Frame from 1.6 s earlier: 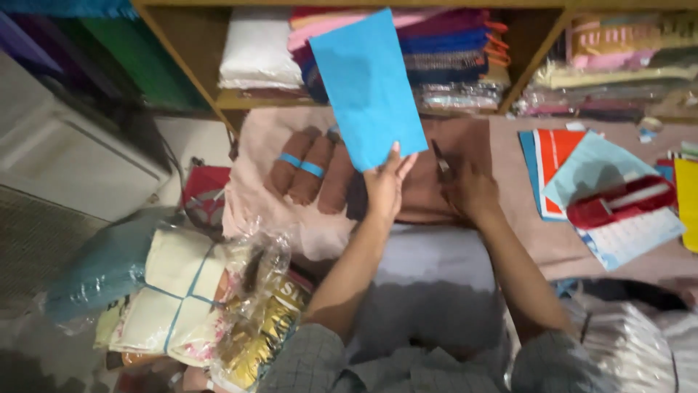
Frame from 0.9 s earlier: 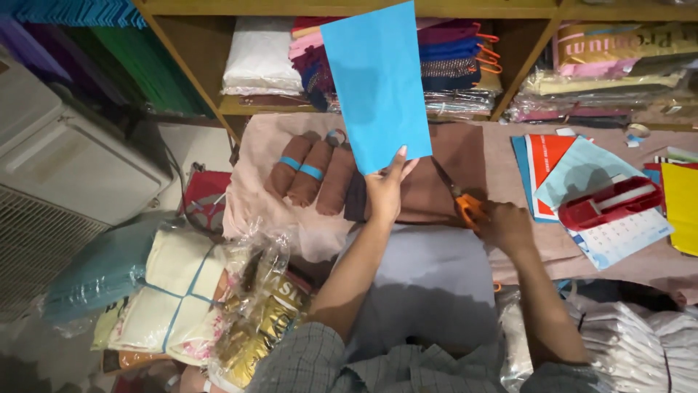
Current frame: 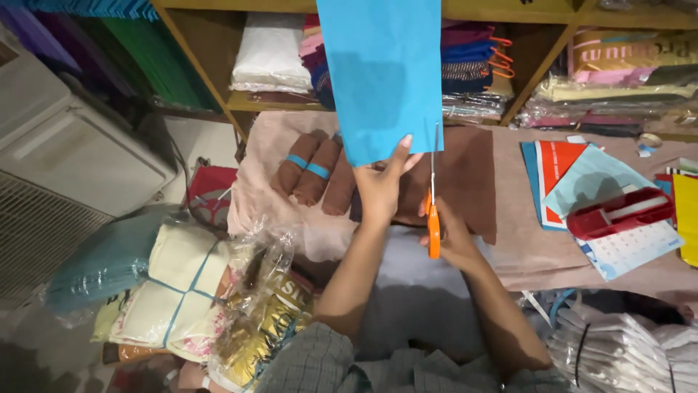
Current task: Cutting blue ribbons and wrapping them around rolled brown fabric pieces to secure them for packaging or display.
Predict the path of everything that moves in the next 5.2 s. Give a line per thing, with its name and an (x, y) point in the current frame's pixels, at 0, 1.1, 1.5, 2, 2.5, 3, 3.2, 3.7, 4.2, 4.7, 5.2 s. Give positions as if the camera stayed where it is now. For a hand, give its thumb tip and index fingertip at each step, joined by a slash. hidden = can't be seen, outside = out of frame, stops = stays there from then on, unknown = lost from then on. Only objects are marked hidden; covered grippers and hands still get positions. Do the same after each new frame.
blue paper sheet: (384, 71) (396, 91) (396, 91) (393, 90) (393, 89) (394, 90) (394, 89) (401, 91) (429, 101) (427, 113) (423, 114)
orange-handled scissors: (433, 194) (437, 196) (438, 196) (437, 194) (438, 192) (439, 190) (439, 190) (443, 193) (455, 192) stops
left hand: (408, 134)/(380, 110) (414, 150)/(395, 127) (415, 159)/(397, 138) (416, 152)/(399, 131) (414, 159)/(400, 142) (415, 159)/(399, 140) (418, 152)/(400, 132) (416, 146)/(399, 127) (427, 170)/(414, 150) (432, 185)/(419, 164) (429, 183)/(419, 164)
right hand: (412, 239)/(420, 208) (415, 245)/(424, 211) (420, 231)/(425, 213) (417, 227)/(426, 218) (417, 226)/(428, 220) (418, 223)/(431, 227) (417, 223)/(432, 230) (421, 225)/(434, 233) (438, 218)/(434, 219) stops

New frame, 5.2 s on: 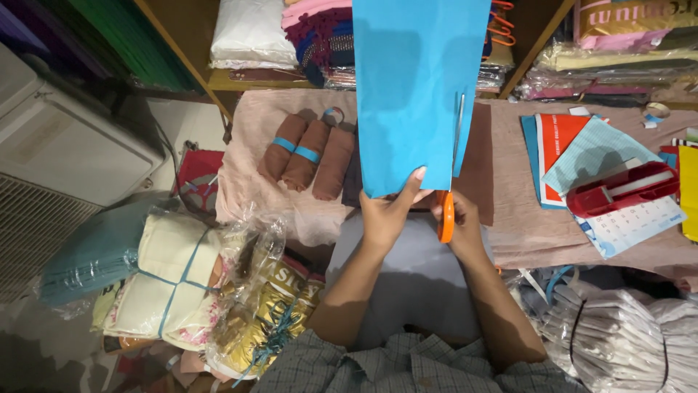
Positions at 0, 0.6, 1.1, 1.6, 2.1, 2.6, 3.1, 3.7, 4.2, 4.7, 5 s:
blue paper sheet: (416, 92) (414, 91) (423, 100) (422, 109) (420, 110) (418, 120) (433, 141) (417, 136) (429, 150) (434, 158) (418, 140)
orange-handled scissors: (452, 175) (450, 174) (457, 168) (457, 170) (455, 169) (455, 173) (470, 165) (455, 166) (467, 162) (478, 158) (453, 184)
left hand: (423, 169)/(412, 147) (421, 171)/(410, 150) (426, 178)/(408, 154) (427, 189)/(408, 162) (425, 191)/(410, 166) (423, 200)/(408, 173) (428, 219)/(419, 202) (417, 210)/(408, 191) (424, 230)/(420, 227) (434, 227)/(428, 204) (419, 215)/(409, 191)
right hand: (430, 200)/(429, 208) (424, 200)/(434, 220) (438, 199)/(432, 208) (441, 200)/(429, 206) (441, 202)/(435, 215) (443, 208)/(431, 206) (451, 201)/(435, 191) (443, 209)/(434, 204) (454, 202)/(439, 200) (463, 212)/(440, 200) (435, 225)/(428, 209)

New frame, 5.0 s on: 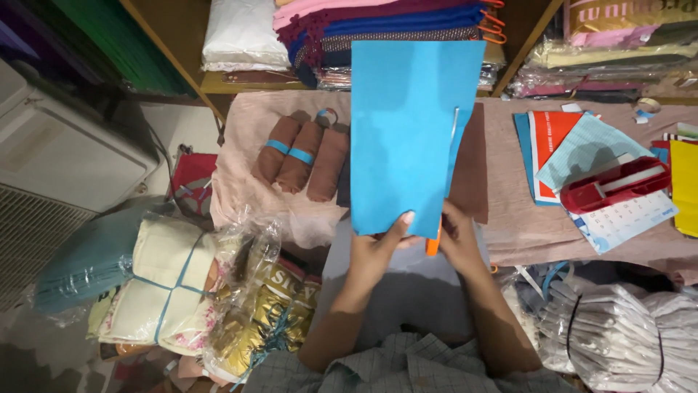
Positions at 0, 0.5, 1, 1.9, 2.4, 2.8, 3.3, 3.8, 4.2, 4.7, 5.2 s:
blue paper sheet: (409, 136) (371, 126) (413, 164) (413, 169) (420, 170) (422, 179) (421, 180) (432, 196) (424, 195) (407, 183) (377, 143)
orange-handled scissors: (446, 180) (424, 215) (454, 179) (456, 175) (461, 172) (466, 176) (466, 176) (485, 172) (472, 162) (472, 159) (531, 151)
left hand: (411, 211)/(401, 187) (390, 205)/(381, 187) (415, 235)/(408, 221) (418, 252)/(411, 251) (419, 255)/(411, 257) (415, 262)/(405, 267) (418, 263)/(411, 262) (436, 280)/(427, 258) (431, 272)/(378, 280) (419, 252)/(405, 230) (385, 196)/(365, 176)
right hand: (429, 221)/(421, 206) (417, 244)/(407, 246) (449, 219)/(429, 221) (449, 223)/(424, 211) (449, 217)/(427, 217) (451, 223)/(430, 210) (450, 224)/(433, 222) (462, 231)/(455, 216) (454, 213)/(441, 206) (456, 195)/(453, 208) (527, 176)/(535, 189)

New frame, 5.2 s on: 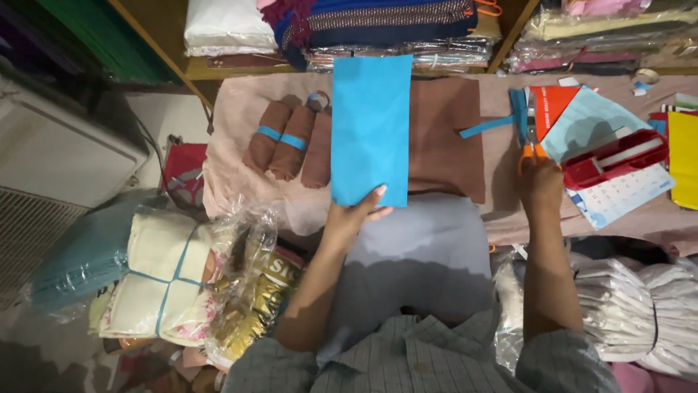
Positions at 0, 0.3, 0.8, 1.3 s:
blue paper sheet: (371, 131) (397, 108) (464, 117) (541, 123)
orange-handled scissors: (531, 133) (532, 141) (511, 152) (511, 152)
left hand: (382, 186)/(360, 165) (398, 163)/(377, 141) (447, 170)/(447, 163) (328, 157)/(306, 147)
right hand: (525, 158)/(533, 170) (526, 161)/(535, 178) (475, 141)/(488, 122) (540, 132)/(593, 104)

